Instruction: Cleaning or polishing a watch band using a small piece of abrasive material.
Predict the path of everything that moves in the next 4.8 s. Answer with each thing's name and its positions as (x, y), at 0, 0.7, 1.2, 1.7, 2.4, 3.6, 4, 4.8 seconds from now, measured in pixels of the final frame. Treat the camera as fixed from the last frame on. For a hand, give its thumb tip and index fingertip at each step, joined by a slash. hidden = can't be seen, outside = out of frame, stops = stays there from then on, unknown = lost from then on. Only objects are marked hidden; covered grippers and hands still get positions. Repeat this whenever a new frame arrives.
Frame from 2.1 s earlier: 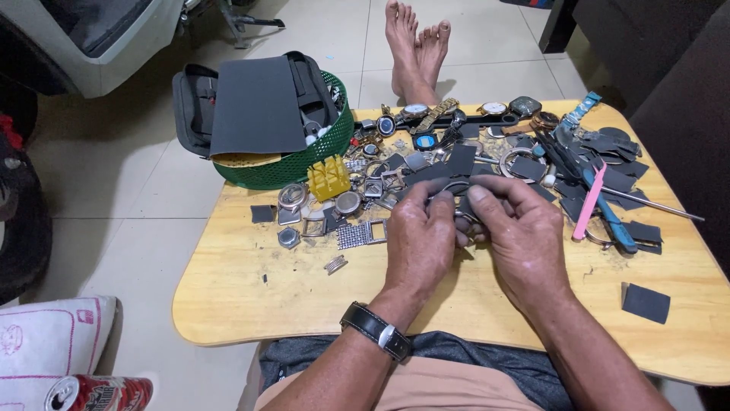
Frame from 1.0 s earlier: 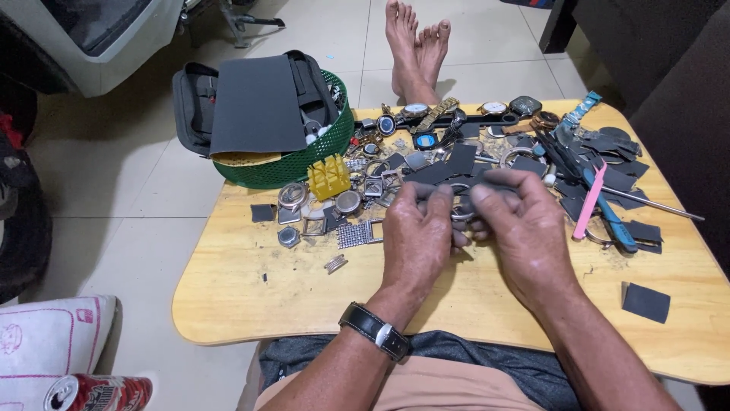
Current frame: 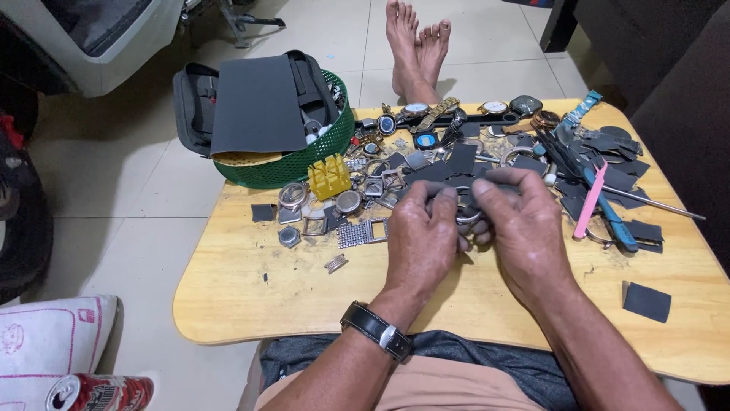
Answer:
round silver watch case ring: (463, 204) (460, 198) (454, 195) (470, 210) (477, 210) (464, 200) stops
small dark gray sandpaper piece: (479, 187) (475, 194) (459, 210) (480, 187) (485, 184) (476, 200) (474, 204) (485, 187)
right hand: (480, 187)/(488, 174) (479, 189)/(490, 177) (460, 202)/(475, 183) (481, 184)/(495, 173) (488, 181)/(499, 172) (486, 192)/(494, 180) (485, 194)/(494, 179) (485, 188)/(497, 174)

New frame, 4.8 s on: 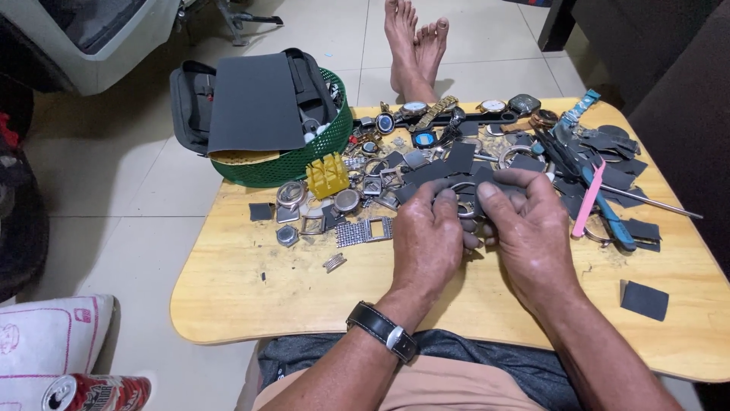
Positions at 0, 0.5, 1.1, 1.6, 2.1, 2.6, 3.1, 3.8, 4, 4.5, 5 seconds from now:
round silver watch case ring: (464, 200) (471, 205) (460, 198) (471, 202) (467, 203) (476, 210) (470, 206) (473, 203) (480, 203) (474, 207) (482, 210)
small dark gray sandpaper piece: (482, 186) (486, 181) (472, 199) (489, 185) (484, 185) (484, 182) (481, 194) (488, 190) (490, 182) (482, 198) (488, 187)
left hand: (443, 197)/(450, 186) (453, 200)/(461, 186) (443, 195)/(445, 187) (453, 198)/(451, 197) (453, 197)/(448, 187) (458, 201)/(458, 191) (455, 197)/(452, 192) (459, 199)/(454, 186) (467, 200)/(467, 189) (461, 199)/(464, 200) (463, 199)/(465, 186)
right hand: (483, 187)/(495, 173) (495, 183)/(505, 173) (480, 193)/(491, 174) (498, 180)/(510, 171) (495, 187)/(501, 178) (495, 183)/(503, 174) (490, 189)/(497, 179) (497, 190)/(505, 179) (504, 179)/(514, 172) (489, 191)/(498, 180) (499, 183)/(509, 177)

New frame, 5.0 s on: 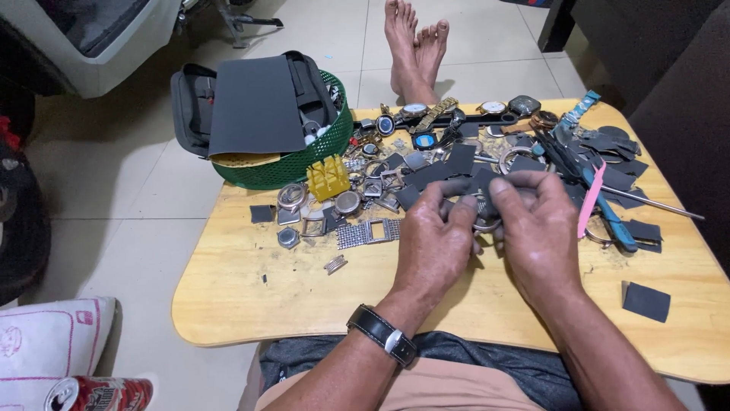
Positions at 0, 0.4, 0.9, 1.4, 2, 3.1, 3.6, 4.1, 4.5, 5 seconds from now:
small dark gray sandpaper piece: (489, 188) (486, 187) (484, 195) (487, 186) (487, 185) (502, 184) (498, 193) (502, 186) (498, 184) (504, 186)
left hand: (464, 200)/(466, 188) (464, 204)/(464, 197) (459, 202)/(454, 181) (459, 201)/(456, 195) (462, 204)/(462, 194) (467, 201)/(467, 194) (455, 195)/(438, 181) (468, 205)/(467, 195) (469, 208)/(464, 191) (475, 215)/(473, 195)

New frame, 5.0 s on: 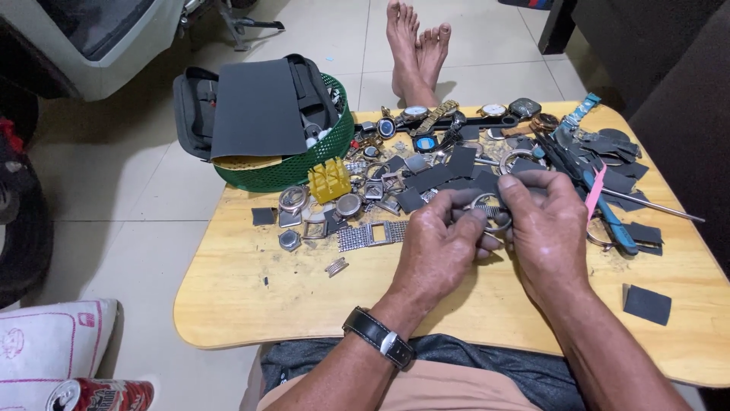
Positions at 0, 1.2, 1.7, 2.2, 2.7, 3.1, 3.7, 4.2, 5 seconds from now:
round silver watch case ring: (490, 212) (479, 204) (473, 198) (482, 202) (479, 203) (480, 208) (485, 210) stops
small dark gray sandpaper piece: (504, 186) (493, 201) (488, 198) (500, 191) (496, 191) (492, 193) (494, 192) (499, 190) (501, 190)
left hand: (475, 215)/(474, 195) (473, 206)/(470, 185) (474, 204)/(466, 181) (481, 208)/(467, 185) (484, 210)/(470, 188) (463, 198)/(463, 189) (476, 203)/(467, 193) stops
right hand: (513, 181)/(524, 174) (498, 195)/(508, 179) (496, 188)/(508, 180) (511, 183)/(516, 175) (511, 186)/(518, 177) (506, 189)/(511, 180) (506, 184)/(513, 173) stops

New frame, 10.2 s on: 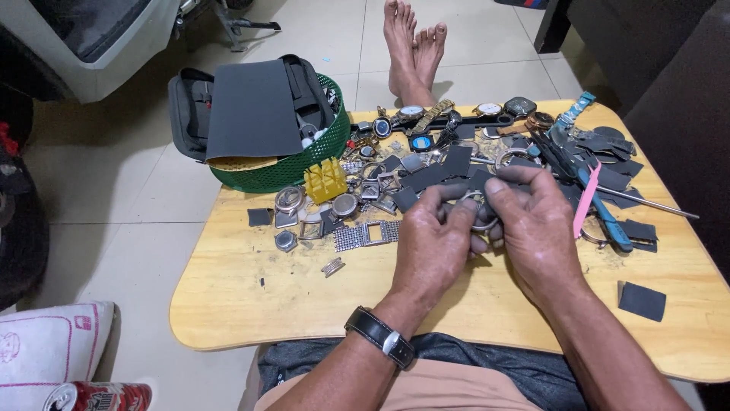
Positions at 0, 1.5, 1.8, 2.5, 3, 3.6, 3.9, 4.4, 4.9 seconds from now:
round silver watch case ring: (479, 210) (479, 214) (479, 214) (476, 210) (471, 208) (477, 213) (480, 215) (465, 205) (480, 214)
left hand: (464, 204)/(461, 192) (459, 206)/(463, 196) (457, 204)/(460, 193) (459, 202)/(456, 194) (456, 202)/(459, 191) (460, 204)/(467, 196) (464, 207)/(471, 198) (447, 201)/(449, 187) (461, 203)/(463, 192)
right hand: (491, 181)/(500, 170) (493, 184)/(501, 176) (489, 185)/(498, 174) (488, 187)/(497, 177) (484, 191)/(494, 177) (486, 187)/(493, 176) (489, 186)/(496, 172) (479, 193)/(490, 178) (494, 183)/(502, 171)

